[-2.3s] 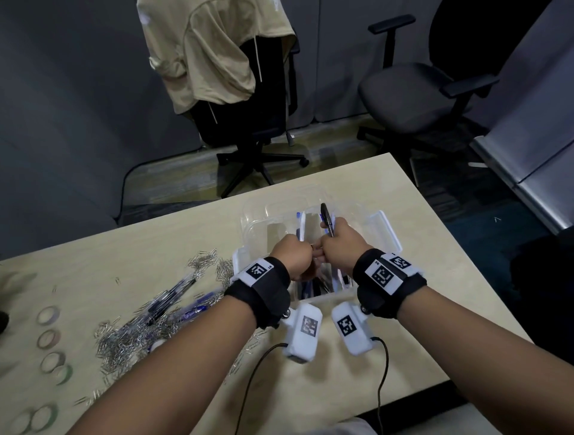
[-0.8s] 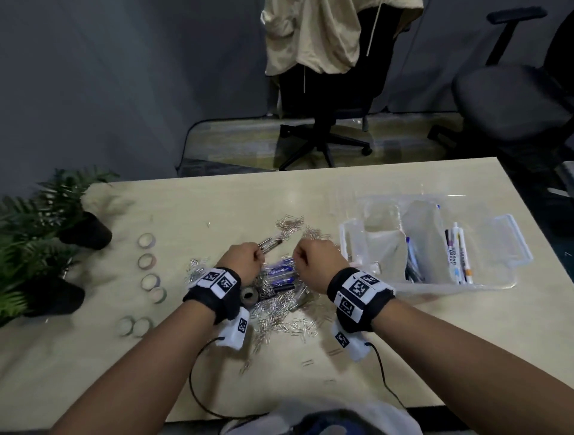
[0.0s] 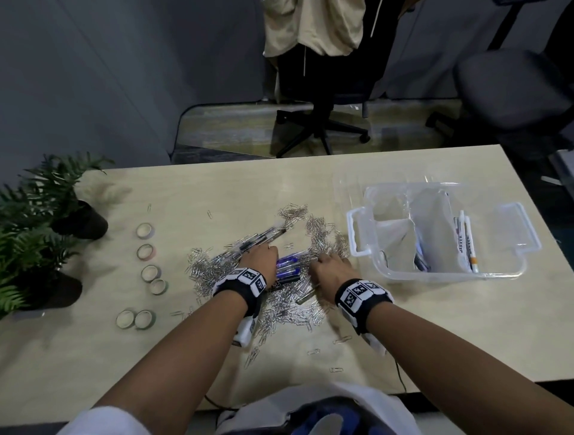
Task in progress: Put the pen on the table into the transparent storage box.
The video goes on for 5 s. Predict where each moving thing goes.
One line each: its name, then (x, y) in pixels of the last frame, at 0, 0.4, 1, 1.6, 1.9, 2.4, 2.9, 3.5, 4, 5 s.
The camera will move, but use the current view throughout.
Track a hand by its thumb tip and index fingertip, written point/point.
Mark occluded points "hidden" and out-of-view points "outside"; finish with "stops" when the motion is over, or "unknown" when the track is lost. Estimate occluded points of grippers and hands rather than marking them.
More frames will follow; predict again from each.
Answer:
bunch of clear blue pens: (258, 240) (258, 240) (259, 239) (254, 238) (256, 233) (262, 236) (241, 228) (247, 239) (239, 218) (305, 256)
pair of blue and black pens: (288, 262) (281, 260) (281, 261) (269, 263) (268, 265) (272, 263) (266, 254) (267, 257) (270, 230) (323, 208)
left hand: (269, 267)/(273, 258) (271, 264)/(266, 256) (269, 262)/(267, 258) (247, 237)/(240, 242) (252, 232)/(251, 235) (253, 240)/(252, 237) (237, 232)/(231, 235) (243, 249)/(241, 247) (235, 225)/(236, 224) (305, 262)/(297, 262)
right hand: (321, 290)/(314, 273) (297, 282)/(289, 266) (295, 281)/(291, 261) (286, 260)/(284, 254) (284, 263)/(276, 256) (288, 265)/(282, 254) (280, 258)/(282, 251) (288, 260)/(283, 249) (277, 237)/(283, 234) (322, 219)/(324, 221)

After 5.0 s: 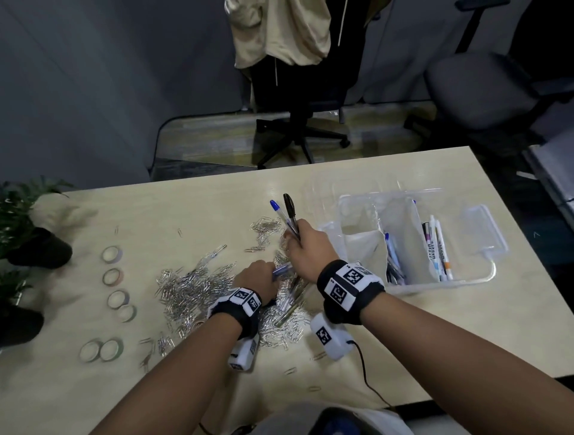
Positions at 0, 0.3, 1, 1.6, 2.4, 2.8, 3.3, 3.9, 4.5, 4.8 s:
bunch of clear blue pens: (279, 271) (263, 245) (389, 206) (407, 228) hidden hidden hidden hidden hidden hidden
pair of blue and black pens: (291, 222) (312, 199) (425, 209) (433, 233) hidden hidden hidden hidden hidden hidden
bunch of dark blue and black pens: (258, 303) (258, 303) (258, 303) (258, 303) (258, 303) (258, 303) (258, 303) (267, 299) (267, 292) (264, 285)
bunch of clear and black pens: (291, 305) (291, 305) (291, 305) (291, 305) (291, 305) (291, 305) (291, 305) (294, 300) (294, 287) (297, 282)
left hand: (279, 278)/(271, 278) (262, 251)/(260, 254) (394, 224)/(401, 232) (401, 248)/(399, 250) (260, 227)/(267, 229) (203, 262)/(207, 256) (213, 266)/(214, 256) (260, 290)/(256, 289) (256, 286)/(252, 287) (257, 278)/(253, 275)
right hand: (289, 234)/(291, 236) (307, 210)/(308, 202) (413, 227)/(409, 224) (415, 243)/(425, 252) (308, 240)/(302, 242) (278, 280)/(274, 281) (308, 291)/(317, 301) (295, 296)/(308, 301) (296, 297)/(307, 304) (296, 286)/(304, 301)

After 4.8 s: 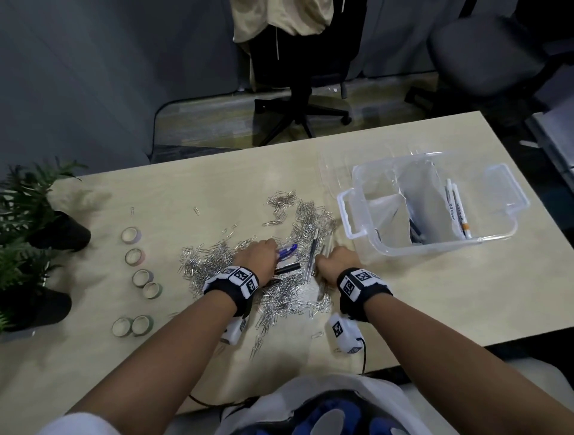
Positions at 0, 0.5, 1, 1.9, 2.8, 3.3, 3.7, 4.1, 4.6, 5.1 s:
bunch of dark blue and black pens: (283, 258) (284, 251) (280, 262) (239, 243) (256, 286) (248, 283) (237, 258) (240, 234) (274, 175) (385, 167)
bunch of clear and black pens: (318, 251) (320, 249) (321, 249) (313, 240) (267, 265) (270, 268) (266, 261) (266, 247) (304, 172) (444, 158)
left hand: (279, 250)/(274, 248) (288, 250)/(276, 250) (275, 269)/(270, 264) (243, 250)/(233, 252) (246, 286)/(242, 286) (238, 291)/(239, 285) (243, 271)/(238, 271) (252, 240)/(236, 252) (289, 176)/(291, 182) (415, 182)/(425, 172)
right hand: (317, 255)/(325, 269) (322, 247)/(332, 249) (320, 253)/(330, 263) (310, 256)/(318, 262) (270, 277)/(273, 274) (276, 280)/(277, 280) (269, 283)/(272, 274) (260, 263)/(272, 262) (298, 185)/(299, 193) (423, 174)/(424, 174)

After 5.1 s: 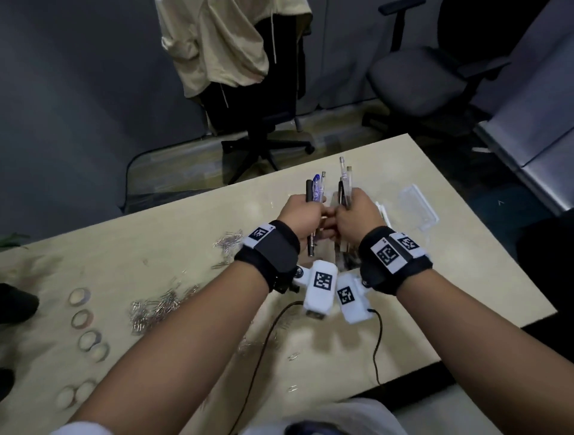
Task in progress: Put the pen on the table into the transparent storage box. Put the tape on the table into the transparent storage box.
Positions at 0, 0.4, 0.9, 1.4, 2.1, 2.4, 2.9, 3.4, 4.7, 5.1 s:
bunch of dark blue and black pens: (314, 199) (331, 203) (347, 253) hidden hidden hidden hidden hidden hidden hidden
bunch of clear and black pens: (345, 190) (353, 203) (356, 254) hidden hidden hidden hidden hidden hidden hidden
small green tape roll: (99, 352) (99, 352) (99, 352) (99, 352) (99, 352) (99, 352) (98, 352) (108, 341) (312, 215) (326, 246)
pale green tape roll: (65, 396) (65, 396) (65, 396) (65, 396) hidden hidden hidden hidden (269, 239) (308, 247)
green tape roll: (86, 391) (86, 391) (86, 391) (86, 391) (73, 392) (67, 393) (57, 393) hidden (270, 240) (310, 248)
pinkish tape roll: hidden hidden hidden hidden (154, 352) (167, 359) hidden hidden (317, 218) (328, 249)
left hand: (324, 215)/(329, 205) (341, 224)/(337, 219) (347, 224)/(350, 229) (280, 209)/(289, 212) (73, 381)/(80, 374) (78, 406)/(92, 380) (52, 405)/(60, 385) (61, 396)/(71, 372) (272, 249)/(272, 226) (310, 259)/(311, 232)
right hand: (331, 206)/(336, 204) (349, 222)/(351, 222) (355, 221)/(354, 226) (297, 209)/(291, 211) (140, 361)/(141, 356) (166, 375)/(156, 369) (95, 363)/(89, 359) (109, 357)/(96, 352) (298, 231)/(299, 208) (317, 263)/(316, 235)

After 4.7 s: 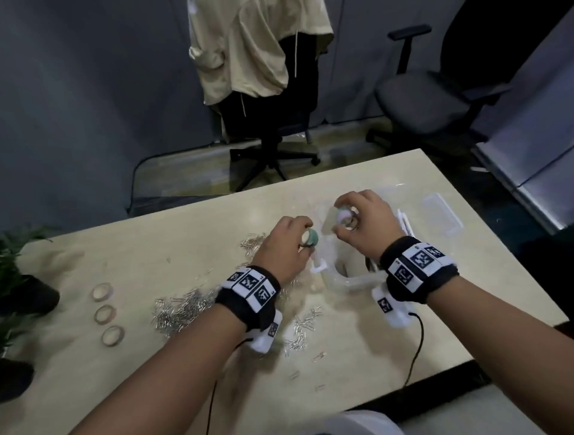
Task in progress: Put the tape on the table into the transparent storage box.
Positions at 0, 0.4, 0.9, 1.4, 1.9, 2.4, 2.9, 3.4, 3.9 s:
orange tape roll: (105, 314) (105, 314) (105, 314) (105, 314) (105, 314) (105, 314) (107, 312) (112, 312) (121, 309)
gray-purple tape roll: (112, 335) (112, 335) (112, 335) (112, 335) (114, 333) (99, 325) (102, 316) (110, 316) hidden
small green tape roll: (346, 217) (355, 248) hidden hidden hidden hidden hidden hidden hidden
pale green tape roll: (307, 238) (345, 246) hidden hidden hidden hidden hidden hidden hidden
green tape roll: (311, 238) (343, 248) (345, 270) stops
white tape roll: (226, 317) (226, 317) (226, 317) (226, 317) (201, 308) (176, 299) (175, 299) (144, 295) (122, 290)
pinkish tape roll: (350, 220) (361, 250) hidden hidden hidden hidden hidden hidden hidden
left hand: (310, 247)/(310, 225) (344, 258)/(344, 233) (297, 243)/(299, 237) (142, 320)/(157, 316) (126, 332)/(103, 328) (102, 326)/(90, 321) (95, 321)/(99, 313) (113, 316)/(104, 307) (107, 319)/(113, 299)
right hand: (335, 230)/(337, 209) (351, 262)/(349, 236) (320, 237)/(319, 231) (219, 297)/(217, 297) (224, 318)/(215, 310) (168, 299)/(175, 295) (168, 304)/(169, 296) (140, 298)/(139, 292) (120, 295)/(112, 289)

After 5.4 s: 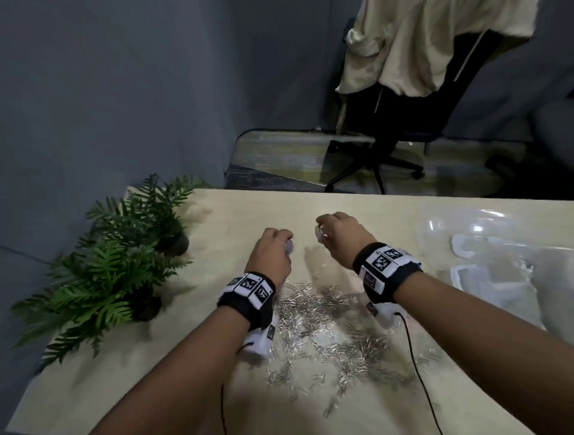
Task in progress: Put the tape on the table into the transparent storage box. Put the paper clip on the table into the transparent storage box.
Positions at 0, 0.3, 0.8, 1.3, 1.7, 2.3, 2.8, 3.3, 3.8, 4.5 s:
lavender tape roll: (320, 234) (441, 234) (545, 315) (533, 320) (525, 316) hidden hidden hidden hidden hidden
orange tape roll: (288, 246) (393, 245) (509, 297) (507, 304) (500, 298) hidden hidden hidden hidden hidden
gray-purple tape roll: (289, 248) (405, 251) (545, 310) (543, 318) (539, 313) hidden hidden hidden hidden hidden
white tape roll: (320, 231) (449, 234) (557, 316) (541, 320) (533, 320) hidden hidden hidden hidden hidden
pile of silver paper clips: (327, 330) (327, 330) (327, 330) (327, 330) (327, 330) (327, 330) (327, 330) (339, 324) (337, 328) (347, 324)
left hand: (281, 253)/(291, 235) (393, 254)/(404, 237) (525, 312)/(532, 288) (516, 319)/(520, 297) (506, 309)/(512, 287) (500, 279)/(500, 271) (347, 296)/(351, 297) (319, 334)/(308, 299) (320, 332)/(317, 306) (334, 307)/(340, 304)
right hand: (321, 235)/(318, 222) (444, 240)/(439, 222) (541, 326)/(531, 301) (533, 329)/(530, 306) (532, 322)/(529, 313) (514, 299)/(508, 289) (410, 302)/(405, 304) (399, 332)/(395, 297) (375, 343)/(376, 315) (391, 310)/(378, 309)

